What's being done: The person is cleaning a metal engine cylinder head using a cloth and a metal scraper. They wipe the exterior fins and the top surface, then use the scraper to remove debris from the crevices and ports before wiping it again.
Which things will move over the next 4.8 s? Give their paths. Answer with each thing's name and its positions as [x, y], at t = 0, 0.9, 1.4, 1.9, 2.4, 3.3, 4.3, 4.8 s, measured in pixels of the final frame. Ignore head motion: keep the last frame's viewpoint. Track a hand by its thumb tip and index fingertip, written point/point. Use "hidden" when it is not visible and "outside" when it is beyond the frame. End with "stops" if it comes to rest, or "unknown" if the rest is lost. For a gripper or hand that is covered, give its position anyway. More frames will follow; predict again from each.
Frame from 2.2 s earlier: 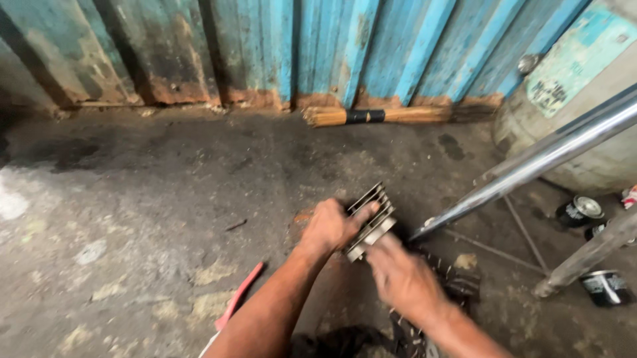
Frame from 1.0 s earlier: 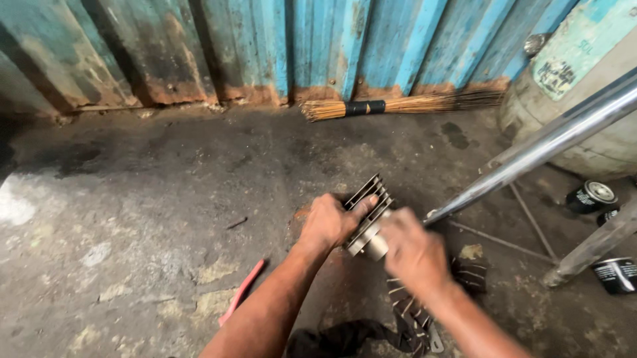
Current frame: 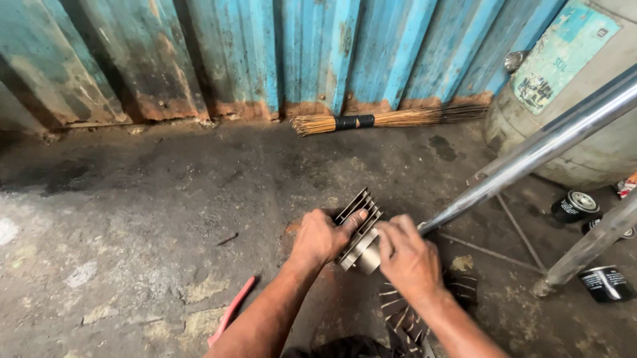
finned metal engine cylinder: [358, 231] [356, 230] [358, 227] [357, 230] [357, 233] [354, 219] [359, 238] [354, 245]
dark striped cloth: [423, 306] [423, 306] [423, 306] [423, 306] [414, 302] [368, 264] hidden hidden
left hand: [362, 214]/[349, 222] [361, 213]/[348, 220] [363, 214]/[345, 221] [363, 216]/[348, 219] [362, 214]/[345, 223] [361, 215]/[342, 223] [361, 219]/[346, 224] [362, 221]/[334, 227]
right hand: [378, 236]/[377, 229] [374, 234]/[376, 234] [368, 256]/[363, 250] [354, 264]/[353, 259] [419, 290]/[427, 273] [353, 298]/[360, 287] [347, 296]/[351, 281] [379, 252]/[378, 243]

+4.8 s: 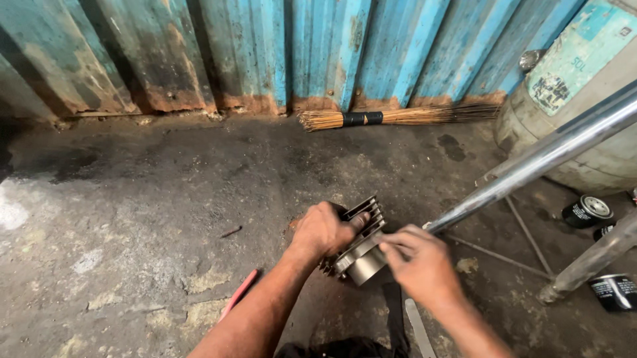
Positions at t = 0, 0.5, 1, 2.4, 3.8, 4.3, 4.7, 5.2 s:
finned metal engine cylinder: [358, 242] [358, 242] [357, 243] [358, 238] [355, 241] [351, 240] [353, 230] [346, 253]
left hand: [367, 217]/[339, 223] [364, 221]/[337, 232] [364, 220]/[337, 227] [364, 217]/[340, 228] [364, 219]/[343, 227] [353, 231]/[344, 231] [346, 209]/[338, 225] [362, 202]/[337, 230]
right hand: [383, 249]/[383, 240] [376, 249]/[375, 243] [376, 245]/[377, 241] [372, 258]/[365, 251] [382, 240]/[378, 240] [374, 244]/[374, 242] [365, 243]/[367, 239] [369, 253]/[365, 250]

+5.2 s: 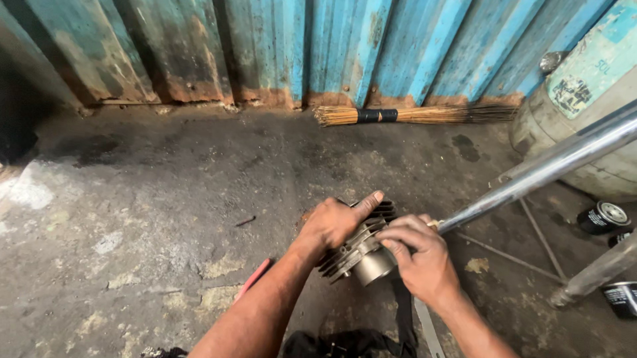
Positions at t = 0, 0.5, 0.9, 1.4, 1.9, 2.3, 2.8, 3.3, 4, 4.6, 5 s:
finned metal engine cylinder: [360, 247] [356, 247] [355, 247] [358, 247] [359, 243] [360, 242] [356, 242] [355, 242] [354, 242] [348, 244] [347, 243]
flat metal scraper: [428, 328] [428, 328] [428, 328] [428, 328] [429, 329] [426, 243] [392, 240] [378, 237] [377, 236] [355, 235] [357, 230]
left hand: [380, 196]/[352, 224] [383, 195]/[352, 218] [384, 205]/[379, 196] [379, 193]/[353, 221] [366, 192]/[352, 222] [367, 190]/[352, 215] [367, 191]/[354, 215] [368, 191]/[349, 213] [365, 191]/[356, 215] [366, 192]/[353, 210] [370, 193]/[358, 214]
right hand: [384, 248]/[380, 245] [374, 250]/[365, 246] [383, 242]/[375, 236] [388, 239]/[383, 234] [425, 330]/[445, 308] [426, 261]/[424, 249] [379, 242]/[384, 238] [377, 248]/[379, 238] [376, 248]/[373, 232] [370, 245]/[358, 243] [382, 233]/[370, 232]

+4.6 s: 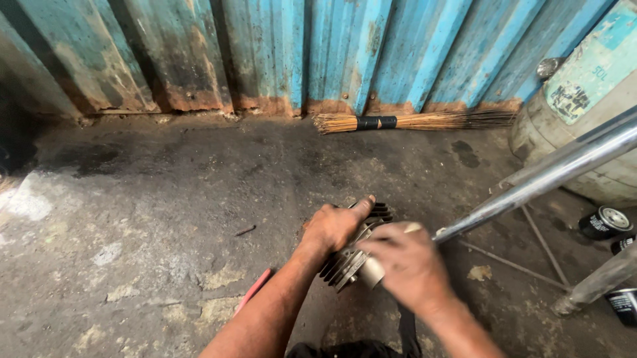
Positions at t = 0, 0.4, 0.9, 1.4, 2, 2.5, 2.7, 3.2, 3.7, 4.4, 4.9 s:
finned metal engine cylinder: [353, 251] [353, 250] [351, 249] [362, 248] stops
flat metal scraper: [364, 245] [367, 241] [350, 255] [432, 229] [454, 224] [428, 253] [407, 254] [434, 257] [415, 245] [444, 233] [442, 252]
right hand: [376, 252]/[364, 250] [389, 240]/[376, 239] [375, 246]/[363, 245] [429, 219]/[433, 193] [437, 224]/[427, 217] [413, 238]/[406, 246] [393, 244]/[397, 243] [408, 247]/[419, 236] [404, 233]/[400, 236] [425, 226]/[415, 219] [437, 284]/[460, 254]

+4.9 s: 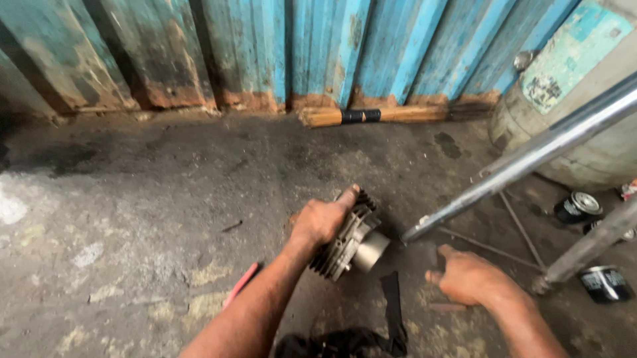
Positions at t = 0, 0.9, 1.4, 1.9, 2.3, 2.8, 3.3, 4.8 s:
finned metal engine cylinder: [350, 239] [343, 237] [355, 242] [342, 242] [350, 241] [343, 247] [336, 247] [346, 244]
dark striped cloth: hidden [353, 261] [364, 235] [376, 209] [389, 281] [377, 202] [370, 209] [373, 227]
flat metal scraper: [419, 239] [410, 275] stops
left hand: [356, 188]/[332, 214] [356, 187]/[332, 216] [357, 191]/[333, 217] [357, 200]/[349, 204] [358, 192]/[339, 217] [348, 199]/[340, 222] [351, 194]/[342, 212] [356, 204]/[352, 207]
right hand: [421, 271]/[442, 241] [346, 246]/[362, 232] [353, 321]/[352, 316] [364, 248]/[364, 232] [397, 248]/[398, 237] [383, 226]/[383, 220] [357, 241]/[374, 224] [376, 226]/[396, 198]

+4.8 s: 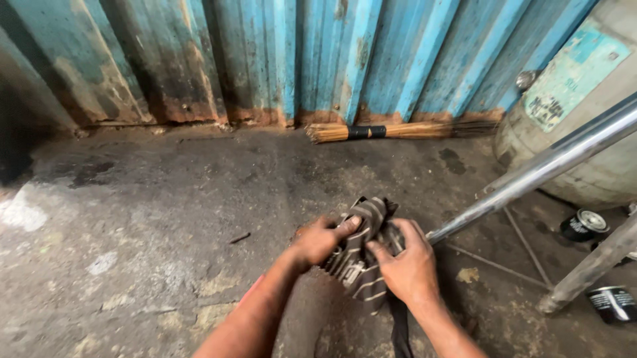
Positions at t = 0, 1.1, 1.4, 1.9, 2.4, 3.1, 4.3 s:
finned metal engine cylinder: [344, 261] [356, 246] [356, 249] [351, 247] [354, 245] stops
dark striped cloth: [370, 244] [358, 324] [355, 346] stops
small brown abrasive stick: [470, 328] [470, 328] [470, 328] [461, 300] [365, 254] hidden hidden
left hand: [354, 221]/[350, 224] [353, 219]/[344, 240] [355, 223]/[349, 239] [353, 221]/[349, 242] [356, 217]/[346, 242] [357, 220]/[337, 248] [360, 217]/[346, 239]
right hand: [373, 242]/[393, 216] [343, 316]/[356, 290] [381, 339]/[383, 327] [450, 325]/[452, 331] [383, 254]/[375, 246] [368, 260]/[366, 258] [364, 268]/[357, 259]

